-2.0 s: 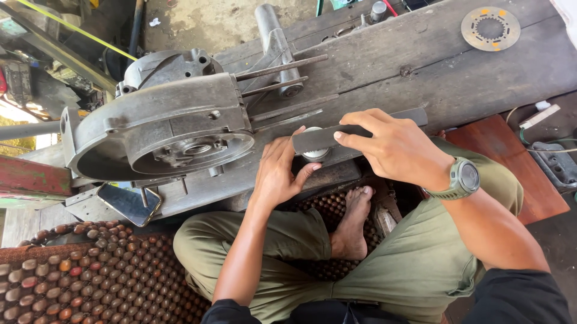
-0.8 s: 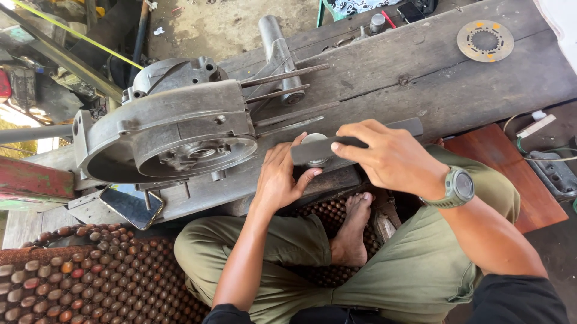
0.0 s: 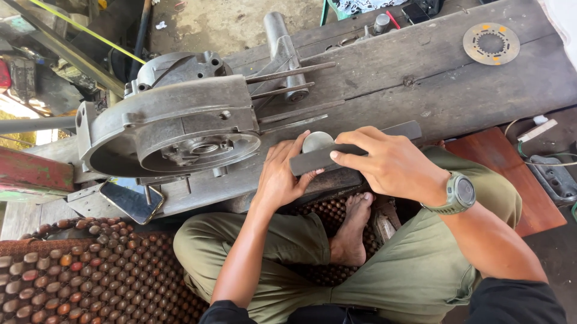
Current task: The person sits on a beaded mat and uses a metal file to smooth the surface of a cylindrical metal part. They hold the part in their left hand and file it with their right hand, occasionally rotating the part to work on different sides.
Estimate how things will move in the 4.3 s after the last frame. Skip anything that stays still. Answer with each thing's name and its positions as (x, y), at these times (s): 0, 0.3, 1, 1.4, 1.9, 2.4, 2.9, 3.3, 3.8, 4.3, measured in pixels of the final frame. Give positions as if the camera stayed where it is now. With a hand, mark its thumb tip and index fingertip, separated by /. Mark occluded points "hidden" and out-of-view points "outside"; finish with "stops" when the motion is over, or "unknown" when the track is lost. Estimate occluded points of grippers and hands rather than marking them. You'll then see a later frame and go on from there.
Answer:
flat dark metal file: (355, 148) (360, 141) (360, 139) (358, 143) (359, 142) (362, 135) (358, 144) stops
right hand: (364, 157)/(340, 159) (366, 152)/(343, 155) (364, 151)/(346, 155) (362, 154)/(342, 159) (362, 152)/(343, 156) (366, 144)/(349, 147) (362, 155)/(343, 159) (363, 156)/(341, 160) (367, 150)/(345, 153) (367, 150)/(345, 152)

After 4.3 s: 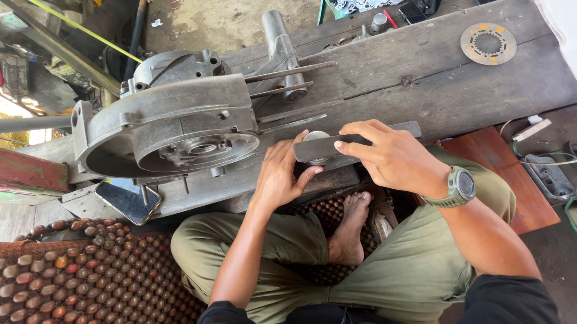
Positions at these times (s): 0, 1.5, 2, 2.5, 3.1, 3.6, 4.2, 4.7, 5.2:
right hand: (366, 150)/(344, 152) (366, 145)/(343, 151) (367, 147)/(343, 150) (361, 153)/(341, 158) (365, 145)/(341, 146) (360, 155)/(328, 157) (368, 145)/(339, 144) (358, 152)/(335, 155) (363, 142)/(345, 141)

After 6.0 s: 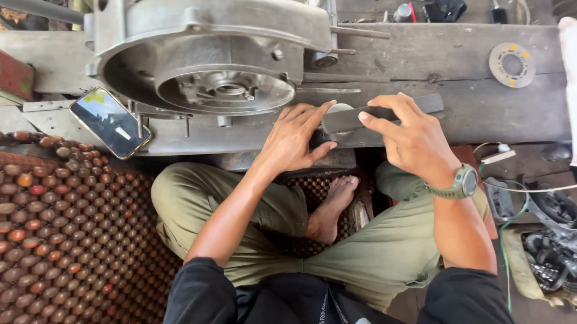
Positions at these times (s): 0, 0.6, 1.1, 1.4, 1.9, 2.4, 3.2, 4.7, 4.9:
flat dark metal file: (382, 113) (386, 112) (393, 108) (387, 113) (397, 105) (393, 108) (396, 107) (390, 115) (391, 113)
right hand: (385, 121)/(366, 121) (392, 122)/(362, 125) (401, 115)/(372, 118) (390, 121)/(365, 121) (405, 114)/(373, 113) (399, 119)/(369, 113) (407, 117)/(369, 108) (392, 123)/(373, 123) (392, 122)/(372, 121)

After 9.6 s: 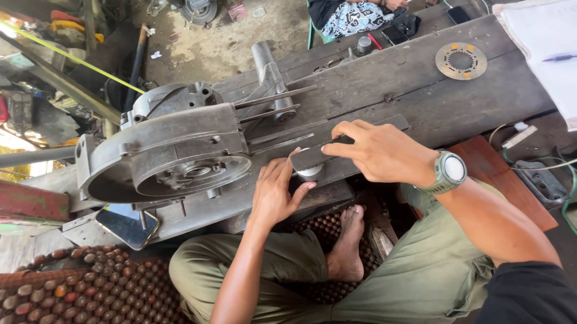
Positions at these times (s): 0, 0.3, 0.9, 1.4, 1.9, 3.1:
flat dark metal file: (350, 142) (349, 143) (347, 144) (343, 155) (347, 149) (350, 150)
right hand: (357, 150)/(331, 152) (356, 150)/(329, 152) (355, 153)/(330, 153) (349, 164)/(324, 167) (354, 159)/(327, 157) (354, 160)/(331, 157)

